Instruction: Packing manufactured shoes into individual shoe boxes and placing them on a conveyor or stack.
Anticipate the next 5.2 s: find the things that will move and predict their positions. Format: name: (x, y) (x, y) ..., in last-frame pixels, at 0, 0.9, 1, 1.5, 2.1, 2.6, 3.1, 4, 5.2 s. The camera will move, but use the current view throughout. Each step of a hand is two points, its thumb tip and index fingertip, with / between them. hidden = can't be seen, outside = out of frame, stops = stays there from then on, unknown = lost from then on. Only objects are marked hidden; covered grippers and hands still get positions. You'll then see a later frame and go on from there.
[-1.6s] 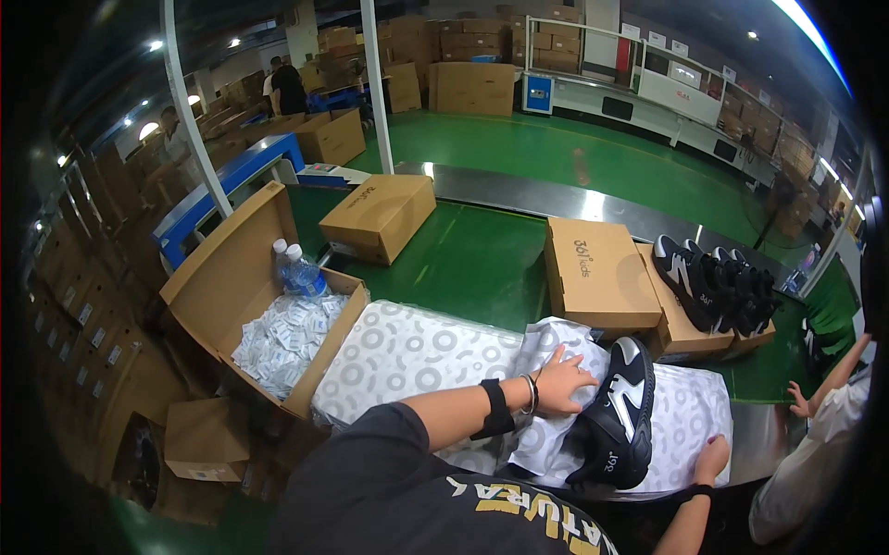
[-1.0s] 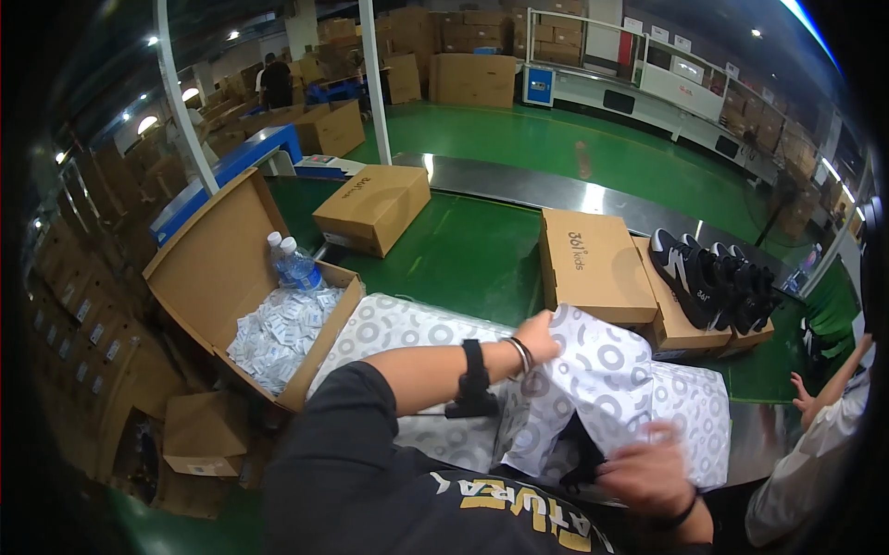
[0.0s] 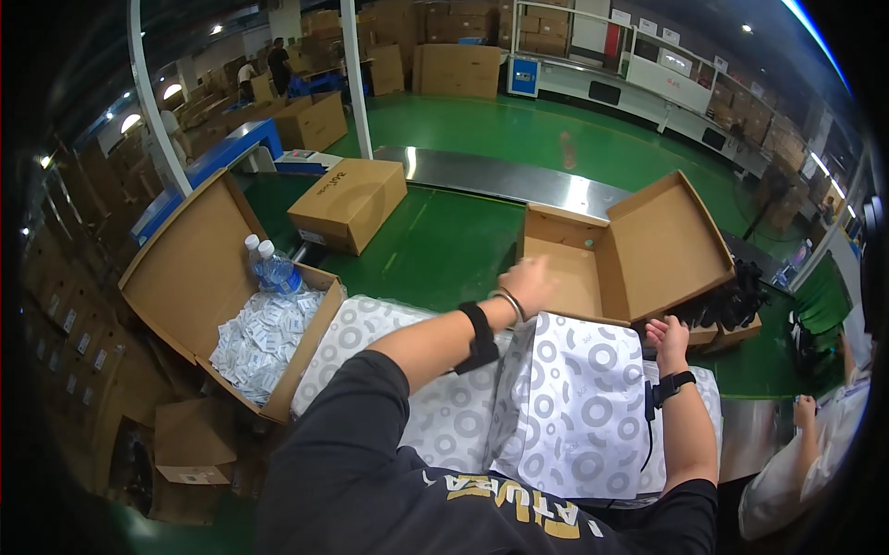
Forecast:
brown 361° kids shoe box: (590, 266) (590, 266) (590, 266) (590, 266) (590, 266) (550, 269) (555, 273) (515, 265) (467, 235)
black and silver sneaker: hidden hidden (639, 336) (608, 252) hidden hidden hidden hidden hidden
black and silver sneaker: hidden hidden (541, 251) (536, 221) hidden hidden hidden hidden hidden
white patterned wrapping paper sheet: (572, 402) (603, 341) (610, 295) (589, 245) (536, 254) (536, 264) (536, 264) hidden hidden
black and silver sneaker: (674, 273) (674, 273) (674, 273) (674, 273) (674, 273) (674, 273) (674, 273) (674, 273) (585, 229)
left hand: (555, 291)/(547, 269) (557, 263)/(554, 261) (573, 199)/(571, 231) (554, 202)/(553, 226) (491, 235)/(492, 221) (276, 334)/(271, 323) (373, 246)/(372, 235) (507, 314)/(509, 276) (550, 298)/(536, 260)
right hand: (663, 311)/(672, 311) (680, 362)/(655, 352) (696, 289)/(672, 297) (638, 222)/(624, 230) (549, 290)/(558, 276) (530, 333)/(536, 307) (589, 349)/(600, 344) (574, 312)/(584, 307) (611, 215)/(604, 197)

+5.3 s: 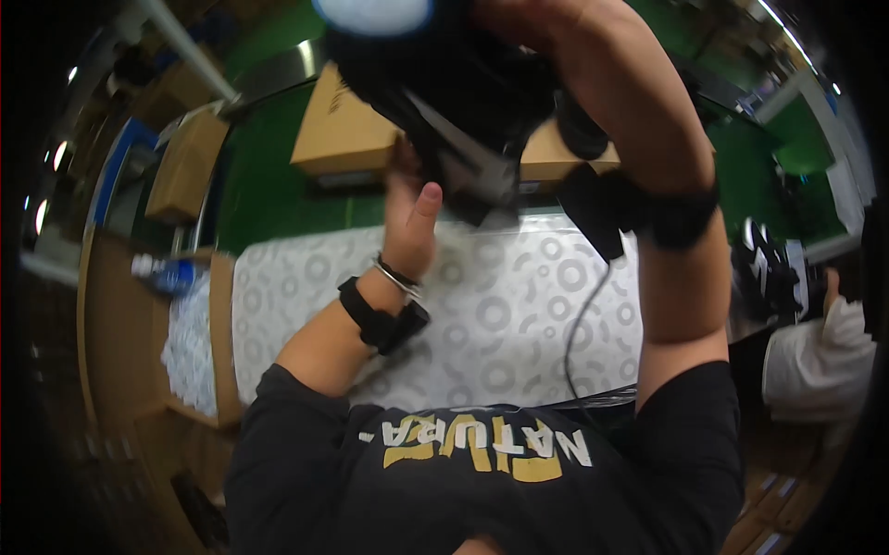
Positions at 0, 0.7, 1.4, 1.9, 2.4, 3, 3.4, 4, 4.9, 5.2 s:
brown 361° kids shoe box: (549, 160) (549, 160) (549, 160) (549, 160) (549, 160) (549, 160) (549, 160) (549, 160) (549, 160) (490, 99)
black and silver sneaker: (444, 97) (471, 272) hidden hidden hidden hidden hidden hidden hidden hidden
black and silver sneaker: (581, 128) (581, 128) (581, 128) (559, 91) (603, 249) (589, 310) (589, 310) (589, 310) hidden hidden
white patterned wrapping paper sheet: (458, 312) (361, 312) (517, 298) (534, 296) (505, 303) (482, 291) (483, 290) (489, 289) (545, 301) (531, 298)
left hand: (444, 179)/(400, 131) (266, 341)/(266, 340) (505, 369)/(510, 326) (521, 311)/(530, 264) (515, 308)/(527, 260) (507, 299)/(524, 257) (510, 298)/(523, 254) (514, 298)/(529, 247) (476, 192)/(438, 144) (448, 114)/(452, 125)
right hand: (503, 2)/outside (488, 207)/(485, 192) (608, 229)/(585, 200) (566, 116)/(598, 86) (601, 344)/(597, 335) (689, 306)/(687, 298) (689, 304)/(690, 297) (700, 291)/(701, 284) (611, 206)/(617, 171) (532, 172)/(520, 100)

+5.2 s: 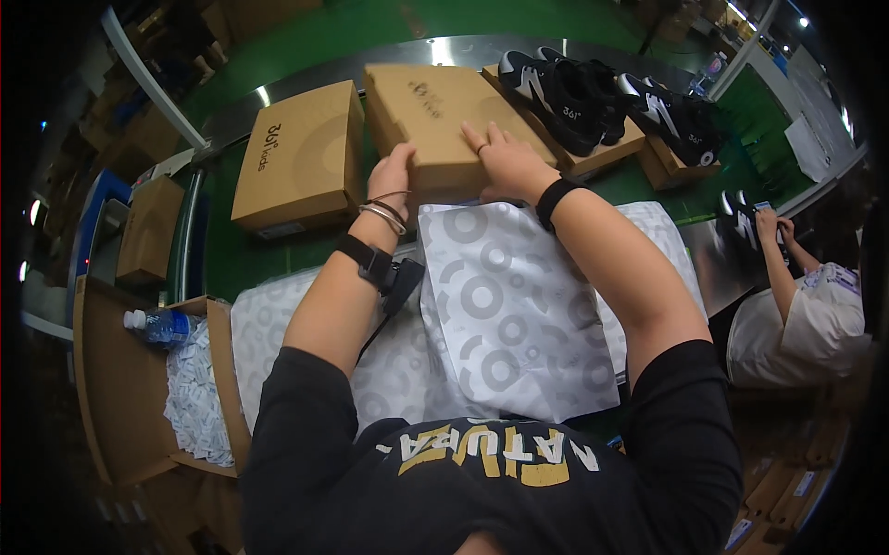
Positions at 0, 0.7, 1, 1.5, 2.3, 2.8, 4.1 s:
brown 361° kids shoe box: (447, 128) (449, 149) (449, 149) (454, 146) (441, 143) (428, 146) (383, 162)
white patterned wrapping paper sheet: (514, 308) (518, 310) (461, 218) (424, 144) (424, 144) hidden hidden
black and silver sneaker: (553, 101) (553, 101) (553, 101) (553, 101) (553, 101) (553, 101) (508, 106)
black and silver sneaker: (590, 92) (590, 92) (590, 92) (590, 92) (590, 92) (590, 92) (546, 106)
left hand: (408, 147)/(413, 156) (467, 361)/(433, 292) (375, 249)/(370, 183) (371, 192)/(369, 167) (151, 254)/(158, 253) (362, 142)/(353, 140) (497, 83)/(474, 41)
right hand: (494, 190)/(474, 123) (590, 351)/(572, 308) (539, 263)/(518, 210) (462, 255)/(448, 222) (513, 295)/(495, 241) (494, 210)/(480, 165) (557, 73)/(552, 57)

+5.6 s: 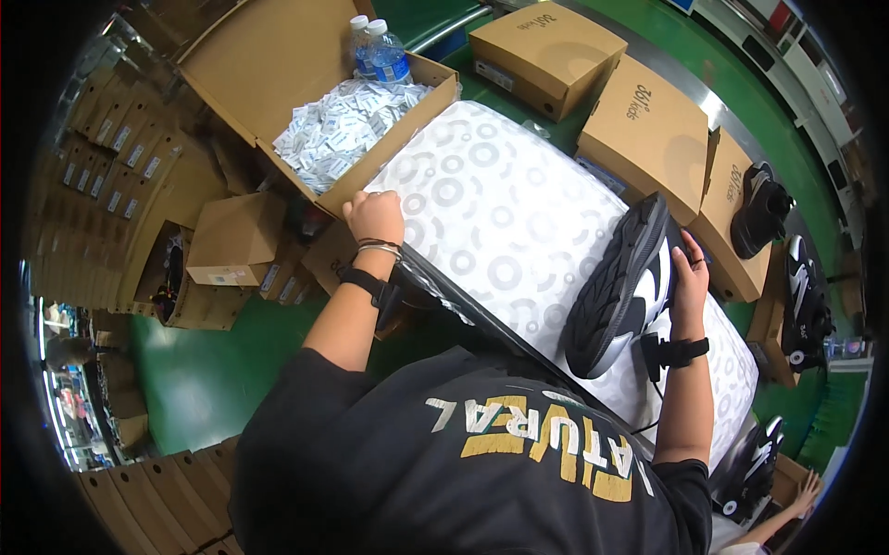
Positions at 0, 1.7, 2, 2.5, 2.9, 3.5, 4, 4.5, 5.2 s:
black and silver sneaker: (760, 208) (760, 208) (760, 208) (760, 208) (760, 208) (760, 208) (760, 208) (760, 208) (760, 189)
white patterned wrapping paper sheet: (507, 229) (489, 264) (489, 264) (489, 264) (489, 264) (494, 237) (509, 229) (641, 313) (616, 318)
left hand: (394, 195)/(391, 200) (410, 423)/(412, 415) (422, 412)/(421, 408) (423, 416)/(423, 407) (482, 365)/(504, 356) (385, 187)/(382, 183) (488, 148)/(497, 145) (668, 311)/(695, 284) (620, 327)/(653, 298)
right hand: (677, 246)/(680, 231) (672, 521)/(671, 517) (697, 550)/(697, 546) (535, 417)/(539, 411) (586, 464)/(591, 458) (662, 252)/(676, 246) (679, 222)/(705, 201) (719, 337)/(735, 316) (779, 195)/(775, 191)

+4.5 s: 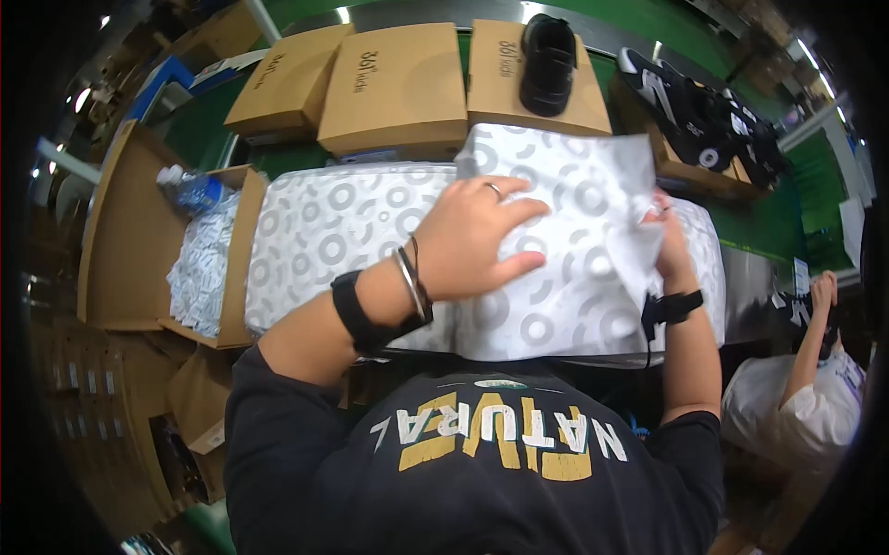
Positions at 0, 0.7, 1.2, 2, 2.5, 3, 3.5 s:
brown 361° kids shoe box: (535, 83) (535, 83) (535, 83) (535, 83) (535, 83) (537, 58) (563, 62)
black and silver sneaker: (547, 64) (579, 58) (598, 256) (598, 256) hidden hidden hidden
white patterned wrapping paper sheet: (556, 243) (535, 264) (480, 248) (484, 241) (522, 238) (543, 238) (559, 244)
left hand: (533, 260)/(545, 213) (518, 290)/(535, 240) (496, 222)/(507, 180) (538, 103)/(531, 76) (478, 175)/(458, 135) (486, 83)/(494, 93) (535, 253)/(554, 180)
right hand: (636, 220)/(642, 187) (603, 48)/(598, 46) (645, 299)/(642, 286) (706, 275)/(706, 271) (608, 326)/(611, 303) (569, 121)/(581, 70) (636, 173)/(640, 157)

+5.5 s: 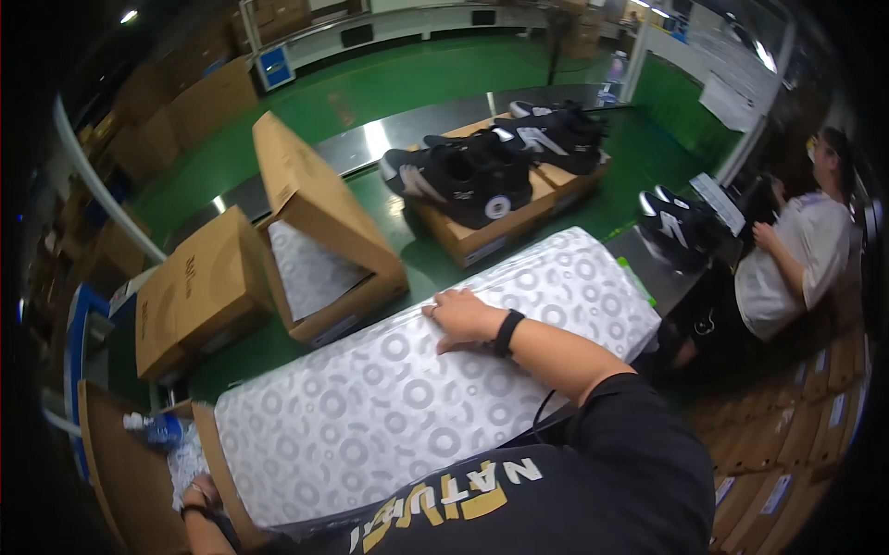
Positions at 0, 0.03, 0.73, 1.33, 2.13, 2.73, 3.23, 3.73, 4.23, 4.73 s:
brown 361° kids shoe box: (331, 257) (331, 257) (331, 257) (323, 252) (306, 260) (306, 260) (300, 262) (282, 268) stops
brown 361° kids shoe box: (483, 222) (483, 222) (483, 222) (483, 222) (483, 222) (483, 222) (474, 227) (437, 247) stops
black and silver sneaker: (456, 182) (456, 182) (456, 182) (456, 182) (456, 182) (456, 182) (456, 182) (393, 202) (380, 200) (351, 243)
black and silver sneaker: (483, 155) (483, 155) (483, 155) (483, 155) (483, 155) (483, 155) (483, 155) (444, 194) (437, 194) (413, 178)
left hand: (202, 467)/(198, 462) (215, 487)/(211, 480) (230, 284)/(226, 271) (246, 245)/(227, 225) (315, 343)/(305, 336) (306, 365)/(287, 362) (344, 318)/(321, 270) (380, 187)/(370, 157) (363, 162)/(358, 171) (371, 323)/(362, 298)
right hand: (443, 350)/(430, 312) (442, 350)/(429, 312) (450, 343)/(442, 302) (437, 354)/(428, 312) (472, 320)/(465, 282) (489, 314)/(482, 266) (469, 224)/(507, 230) (429, 155)/(422, 145) (420, 158)/(414, 153) (376, 214)/(360, 206)

